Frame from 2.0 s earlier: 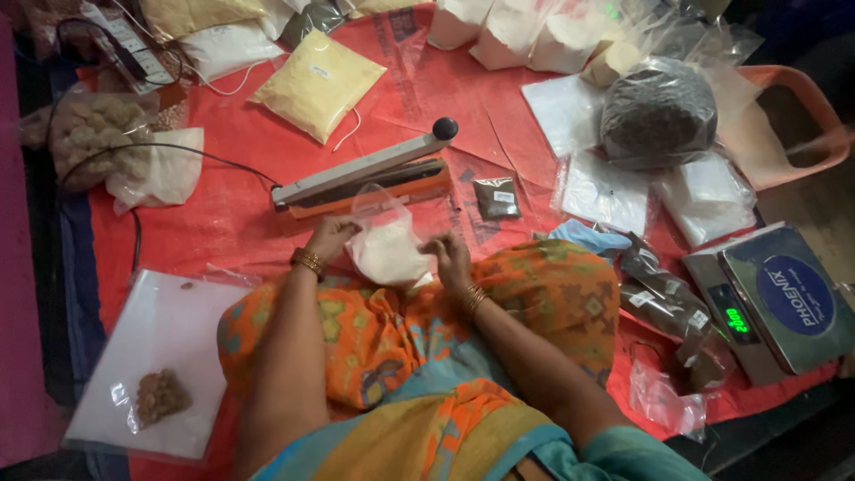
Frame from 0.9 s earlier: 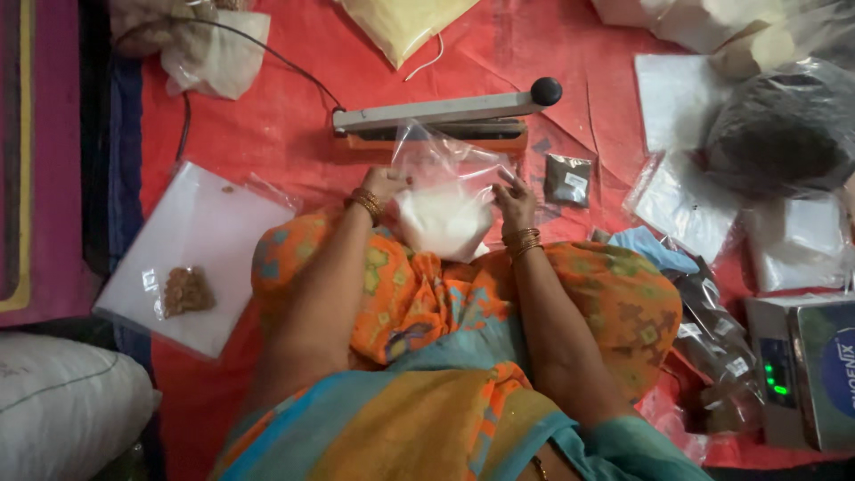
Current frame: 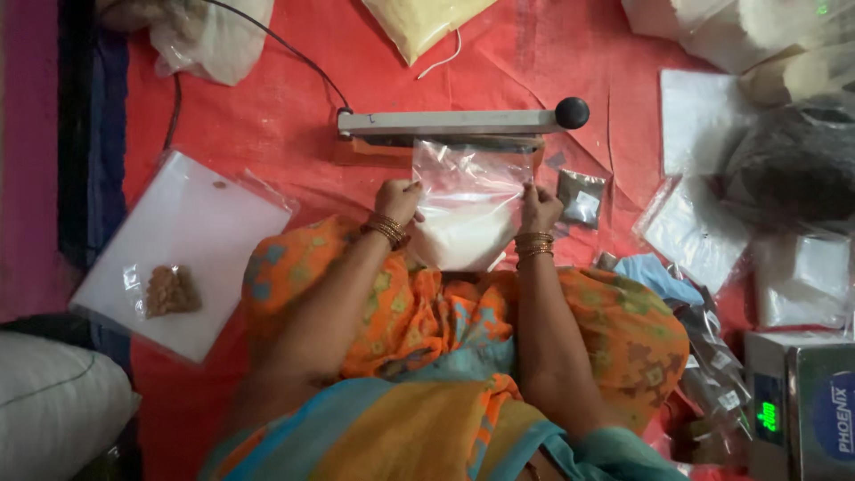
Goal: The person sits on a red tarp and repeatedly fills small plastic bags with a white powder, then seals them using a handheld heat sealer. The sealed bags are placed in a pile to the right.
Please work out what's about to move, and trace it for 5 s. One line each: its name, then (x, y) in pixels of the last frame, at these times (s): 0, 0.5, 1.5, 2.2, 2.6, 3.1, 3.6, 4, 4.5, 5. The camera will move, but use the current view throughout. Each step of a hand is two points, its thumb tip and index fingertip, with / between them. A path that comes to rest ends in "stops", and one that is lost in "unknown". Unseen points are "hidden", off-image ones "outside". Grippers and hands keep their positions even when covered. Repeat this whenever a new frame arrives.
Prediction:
clear bag of white powder: (465, 214) (449, 214) (453, 211) (455, 209) (453, 214) (451, 212) (447, 210) (444, 214) (439, 219) (433, 220)
orange and grey heat sealer: (449, 132) (449, 132) (449, 132) (445, 135) (440, 139) (437, 138) (435, 138) (430, 143) (440, 146) (440, 146)
left hand: (420, 182)/(421, 198) (405, 175)/(392, 190) (398, 172)/(396, 180) (399, 166)/(397, 175) (396, 164)/(394, 171) (398, 161)/(389, 169) (402, 159)/(396, 173) (402, 159)/(397, 163) (402, 153)/(399, 164) (406, 149)/(397, 165)
right hand: (528, 180)/(523, 186) (517, 172)/(512, 169) (513, 182)/(509, 187) (551, 98)/(553, 81) (540, 110)/(567, 78) (536, 112)/(544, 104) (537, 114)/(538, 116) (538, 125)/(546, 118) (508, 161)/(507, 149) (434, 183)/(431, 157)

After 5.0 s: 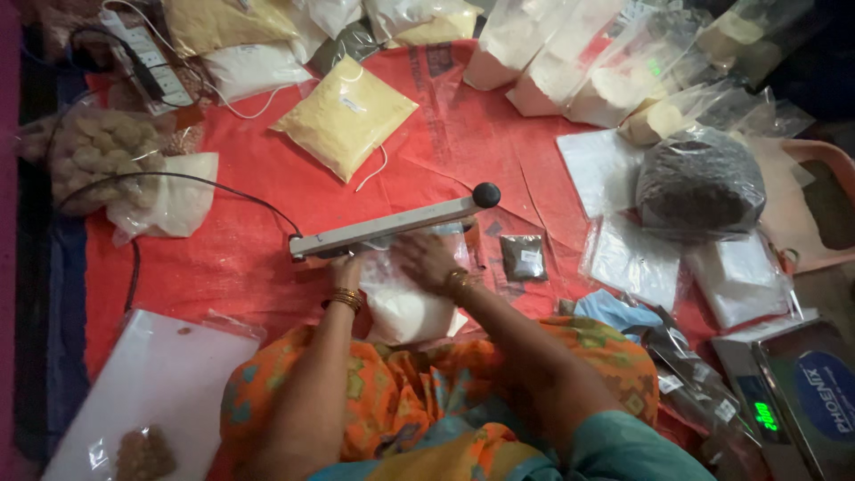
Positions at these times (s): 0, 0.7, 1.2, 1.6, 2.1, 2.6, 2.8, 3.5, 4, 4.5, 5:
clear bag of white powder: (409, 299) (420, 292) (420, 312) (423, 301) (428, 300) (438, 304) (420, 166) hidden hidden hidden hidden
left hand: (368, 243)/(363, 259) (373, 244)/(371, 256) (377, 280)/(384, 278) (364, 270)/(365, 264) (390, 293)/(382, 299) (341, 240)/(356, 245) (338, 230)/(350, 234) (355, 239)/(356, 242) (363, 277)/(366, 281) (443, 401)/(444, 386) (426, 366)/(423, 359)
right hand: (400, 267)/(391, 245) (466, 260)/(475, 236) (410, 285)/(407, 285) (514, 263)/(514, 259) (465, 279)/(464, 284) (458, 255)/(458, 256) (444, 92)/(443, 99) (432, 298)/(422, 290) (628, 353)/(623, 335) (607, 394)/(585, 387) (579, 311)/(568, 305)

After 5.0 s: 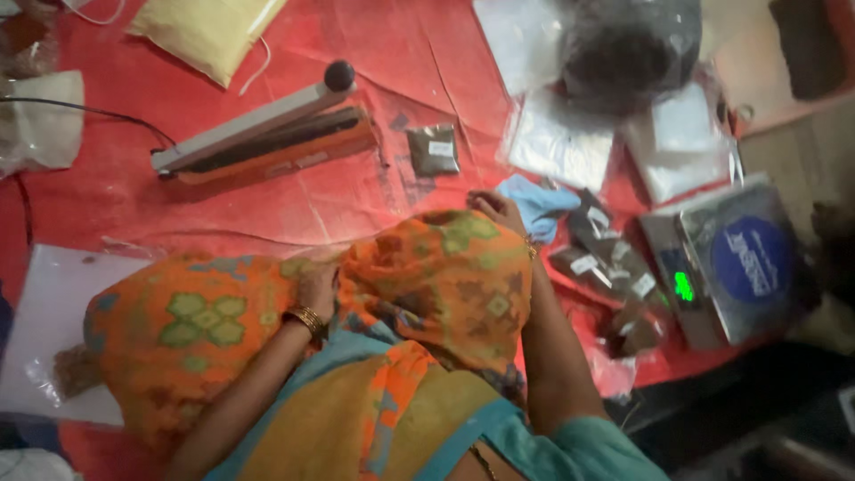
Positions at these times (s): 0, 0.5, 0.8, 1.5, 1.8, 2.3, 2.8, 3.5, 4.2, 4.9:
clear bag of white powder: outside outside outside outside (414, 15) (404, 60) stops
clear bag of white powder: outside outside outside outside outside outside outside outside outside (348, 18)
small labelled packet of dark spice: (433, 150) (433, 150) (433, 150) (433, 150) (433, 150) (433, 150) (457, 147) hidden hidden hidden
left hand: (334, 279)/(333, 273) (366, 242)/(338, 196) (371, 252)/(348, 204) (368, 245)/(338, 195) (359, 239)/(337, 185) (349, 241)/(328, 187) (364, 238)/(335, 185) (371, 238)/(344, 189) (382, 235)/(370, 206) (379, 224)/(368, 192)
right hand: (475, 202)/(469, 197) (478, 39)/(478, 25) outside unknown

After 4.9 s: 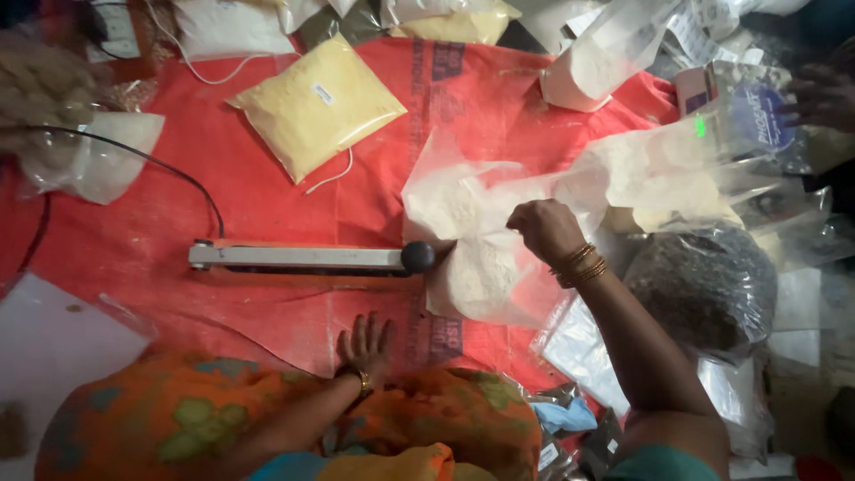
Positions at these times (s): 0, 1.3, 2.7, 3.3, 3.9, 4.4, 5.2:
clear bag of white powder: (448, 203) (476, 224) stops
clear bag of white powder: (590, 67) (485, 144) (567, 290) stops
clear bag of white powder: (625, 167) (625, 167) outside (355, 426) (361, 394) stops
left hand: (387, 355)/(387, 317) (371, 361)/(368, 313) (403, 368)/(410, 345) (237, 402)/(223, 365) (189, 396)/(166, 398) outside outside
right hand: (514, 218)/(511, 224) (512, 194)/(506, 196) outside (450, 383)/(438, 377) outside outside (541, 330)/(522, 327)

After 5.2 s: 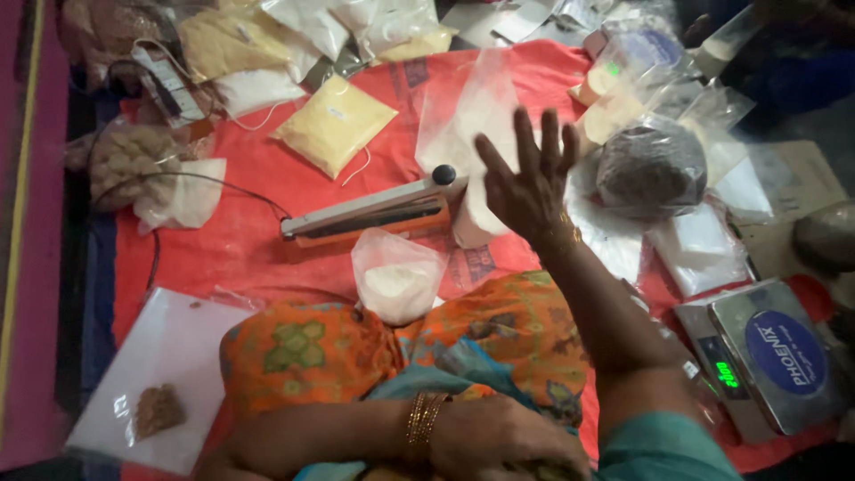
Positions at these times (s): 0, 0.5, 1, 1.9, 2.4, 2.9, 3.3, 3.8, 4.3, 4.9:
clear bag of white powder: (398, 278) (398, 278) (398, 278) (398, 278) (398, 278) (398, 278) (398, 278) (398, 278) (398, 278) (393, 259)
light blue cloth: (589, 287) (589, 287) (589, 287) (544, 285) (588, 275) (519, 233) (477, 321) (432, 335) (480, 277) (471, 245)
left hand: outside/(573, 474) outside/(638, 480) (581, 455)/(631, 444) (257, 317)/(245, 314) (262, 311)/(256, 310) (483, 311)/(483, 252) (430, 306)/(434, 304) (423, 280)/(424, 278) (446, 316)/(443, 294) (373, 262)/(372, 231)
right hand: (497, 153)/(477, 128) (648, 134)/(726, 97) (562, 198)/(547, 175) (558, 289)/(556, 282) (613, 261)/(615, 263) (500, 295)/(492, 272) (525, 297)/(523, 280) (449, 329)/(446, 327) (485, 269)/(480, 241) (479, 247)/(475, 230)

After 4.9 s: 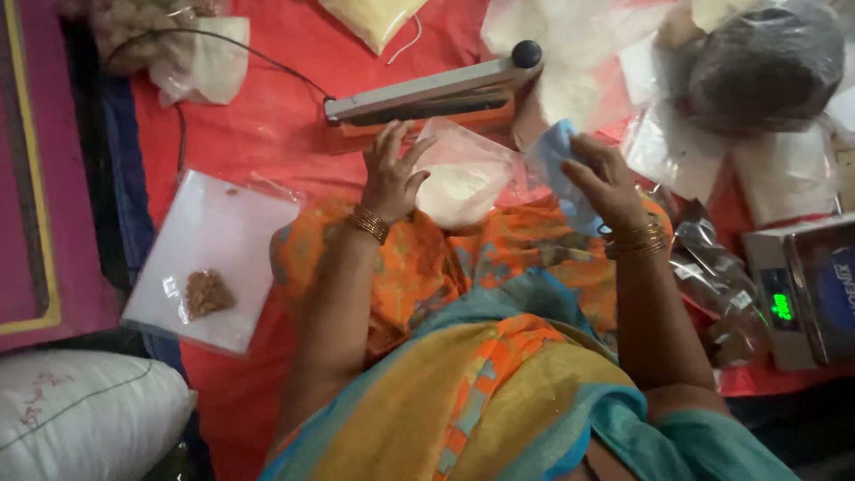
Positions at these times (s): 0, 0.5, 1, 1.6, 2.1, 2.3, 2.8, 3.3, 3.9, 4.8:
clear bag of white powder: (458, 178) (461, 204) (464, 186) (462, 178) (469, 192) (466, 195) (458, 184) (465, 184) (476, 171) (487, 161)
light blue cloth: (561, 171) (514, 165) (506, 170) (541, 164) (551, 163) (504, 146) (519, 152) (527, 148) (516, 141) (539, 174)
left hand: (430, 177)/(432, 139) (417, 159)/(405, 155) (415, 156)/(408, 156) (406, 156)/(402, 154) (406, 165)/(404, 160) (405, 166)/(403, 156) (407, 161)/(402, 161) (401, 164)/(399, 164) (460, 218)/(464, 221) (421, 154)/(421, 153)
right hand: (564, 170)/(559, 147) (411, 189)/(419, 175) (414, 178)/(422, 172) (470, 211)/(473, 208) (426, 185)/(464, 167) (400, 175)/(416, 166) (437, 194)/(446, 192) (485, 204)/(493, 203) (490, 211)/(492, 209) (463, 221)/(463, 215)

